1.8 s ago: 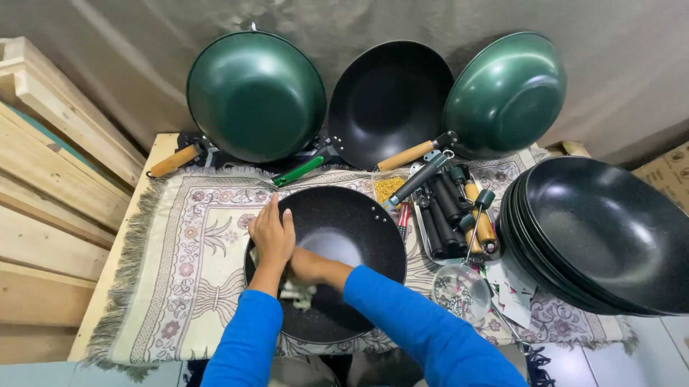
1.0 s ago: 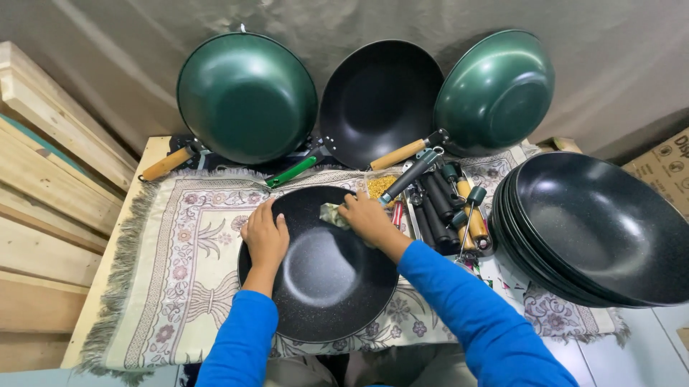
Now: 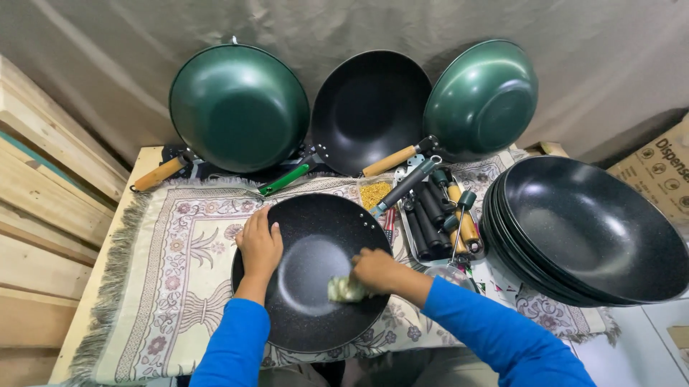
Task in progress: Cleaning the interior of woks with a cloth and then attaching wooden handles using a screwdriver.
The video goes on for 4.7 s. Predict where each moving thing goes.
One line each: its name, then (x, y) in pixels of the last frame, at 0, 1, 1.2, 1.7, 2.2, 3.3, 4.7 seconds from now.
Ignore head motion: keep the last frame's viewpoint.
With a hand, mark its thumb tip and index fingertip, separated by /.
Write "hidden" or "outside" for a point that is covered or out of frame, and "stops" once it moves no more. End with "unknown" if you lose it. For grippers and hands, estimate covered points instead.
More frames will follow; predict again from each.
green wok with black handle: (311, 273) (313, 274) (310, 276) (312, 280) (331, 281) (363, 254) (360, 248)
pale yellow cleaning cloth: (347, 288) (427, 180) (400, 201) (435, 141) (376, 187) (385, 150) (392, 175)
left hand: (275, 224)/(269, 206) (277, 222)/(271, 205) (275, 224)/(270, 206) (282, 230)/(276, 208) (309, 233)/(307, 212) (344, 240)/(339, 236) (332, 232)/(329, 265)
right hand: (364, 282)/(361, 278) (395, 193)/(413, 185) (394, 199)/(398, 193) (447, 141)/(430, 140) (376, 186)/(378, 179) (388, 139)/(382, 147) (401, 174)/(391, 163)

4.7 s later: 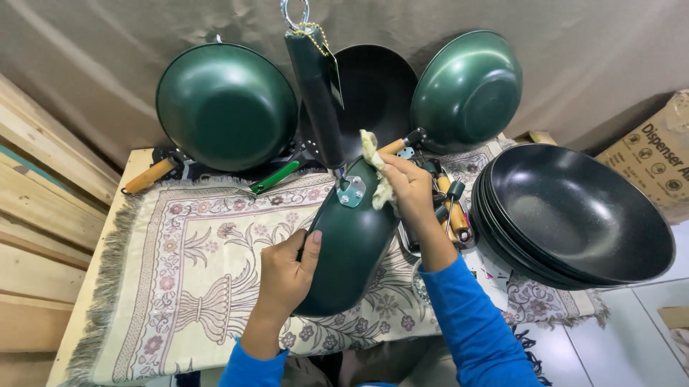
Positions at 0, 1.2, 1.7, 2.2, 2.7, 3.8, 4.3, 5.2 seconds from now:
green wok with black handle: (344, 242) (340, 235) (337, 241) (334, 247) (337, 249) (330, 251) (337, 247) (334, 259)
pale yellow cleaning cloth: (376, 169) (351, 206) (356, 183) (341, 171) (372, 179) (364, 204) (319, 236) (362, 199)
left hand: (315, 228)/(314, 260) (329, 223)/(302, 158) (331, 193)/(298, 150) (326, 198)/(299, 156) (322, 190)/(322, 182) (285, 194)/(284, 187) (300, 186)/(307, 166) (291, 217)/(286, 209)
right hand: (385, 168)/(375, 157) (353, 197)/(345, 184) (358, 179)/(355, 168) (335, 161)/(325, 152) (370, 172)/(363, 164) (367, 205)/(362, 191) (316, 240)/(308, 209) (348, 184)/(343, 186)

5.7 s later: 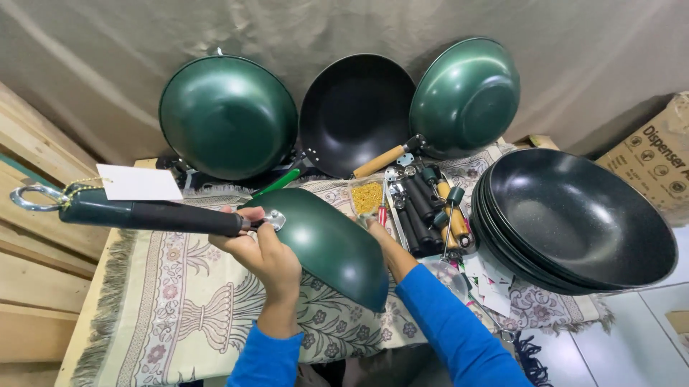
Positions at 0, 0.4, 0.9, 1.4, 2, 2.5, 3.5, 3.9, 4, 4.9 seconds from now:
green wok with black handle: (321, 245) (324, 227) (329, 225) (324, 244) (330, 255) (328, 235) (320, 252) (307, 256) stops
pale yellow cleaning cloth: (364, 221) (367, 208) (371, 213) (361, 226) (326, 187) (343, 201) (378, 233) hidden hidden hidden
left hand: (270, 225)/(224, 208) (261, 208)/(212, 195) (271, 212)/(220, 201) (269, 206)/(228, 182) (293, 228)/(265, 204) (270, 216)/(243, 218) (285, 215)/(259, 243) (268, 215)/(253, 246) (271, 213)/(252, 240) (275, 211)/(258, 225)
right hand: (365, 209)/(364, 218) (369, 207)/(365, 203) (376, 207)/(363, 197) (362, 219)/(352, 209) (317, 184)/(314, 185) (370, 216)/(368, 225) (361, 226)/(353, 223) (365, 224)/(371, 210) (361, 207)/(370, 213) (376, 267)/(356, 207)

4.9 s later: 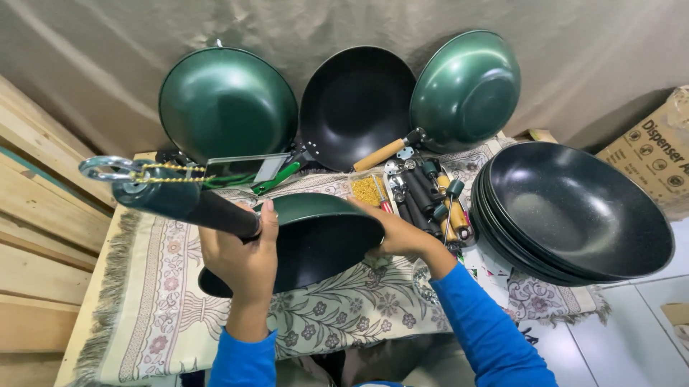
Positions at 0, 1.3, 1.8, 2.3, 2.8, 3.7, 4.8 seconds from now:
green wok with black handle: (299, 242) (300, 235) (251, 228) (169, 242) (144, 245) (141, 246) (195, 200)
left hand: (268, 200)/(251, 214) (256, 266)/(252, 262) (211, 278)/(213, 280) (125, 306)/(125, 305) (90, 304)/(85, 294) (82, 295)/(71, 296) (404, 178)/(397, 181)
right hand: (370, 256)/(350, 197) (361, 248)/(362, 246) (326, 235)/(329, 223) (258, 240)/(252, 224) (228, 243)/(221, 226) (196, 236)/(216, 219) (536, 208)/(540, 195)

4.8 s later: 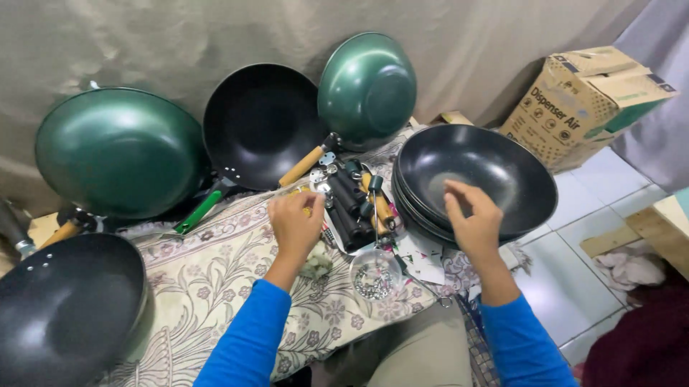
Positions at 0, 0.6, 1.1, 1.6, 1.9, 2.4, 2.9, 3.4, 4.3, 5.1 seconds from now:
wok without a handle: (478, 181) (476, 182) (474, 181) (483, 178) (491, 161) (409, 143) (295, 220) (268, 279) (259, 269) (253, 274)
left hand: (322, 195)/(318, 200) (418, 180)/(403, 182) (408, 182)/(398, 187) (414, 177)/(405, 183) (411, 167)/(401, 177) (319, 168)/(325, 167) (212, 245)/(205, 230) (192, 278)/(183, 286) (201, 228)/(200, 232) (259, 199)/(257, 196)
right hand: (446, 196)/(445, 183) (534, 181)/(555, 168) (536, 189)/(551, 174) (552, 186)/(561, 170) (571, 169)/(587, 149) (501, 141)/(525, 116) (379, 197)/(386, 188) (341, 271)/(349, 269) (316, 227)/(311, 205) (301, 241)/(296, 210)

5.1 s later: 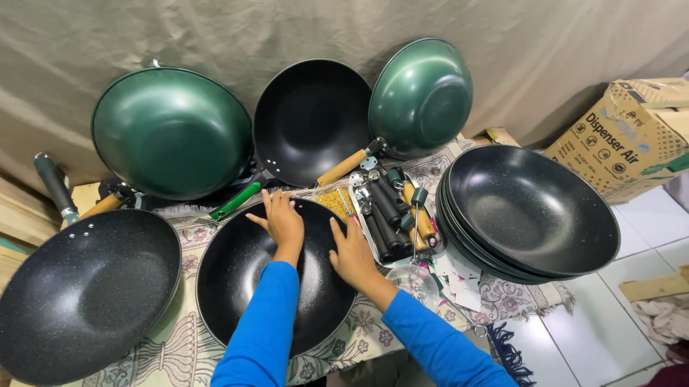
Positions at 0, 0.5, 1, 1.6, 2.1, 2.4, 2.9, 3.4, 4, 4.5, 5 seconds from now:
wok without a handle: (277, 276) (269, 276) (271, 275) (269, 279) (267, 285) stops
metal handle bracket: hidden hidden hidden hidden hidden hidden hidden (361, 173) (369, 166) (358, 213) (338, 235)
left hand: (292, 200)/(290, 196) (320, 217)/(324, 208) (271, 219)/(256, 198) (260, 237)/(241, 209) (258, 246)/(239, 214) (253, 244)/(239, 215) (346, 190)/(346, 172) (367, 192)/(359, 166) (365, 199)/(351, 166) (356, 233)/(355, 225) (331, 233)/(339, 243)
right hand: (332, 252)/(332, 219) (326, 268)/(332, 227) (325, 276)/(335, 233) (330, 266)/(345, 230) (328, 272)/(344, 236) (329, 273)/(344, 240) (363, 200)/(364, 193) (362, 178)/(361, 171) (363, 166)/(362, 152) (358, 185)/(360, 178) (345, 243)/(332, 226)

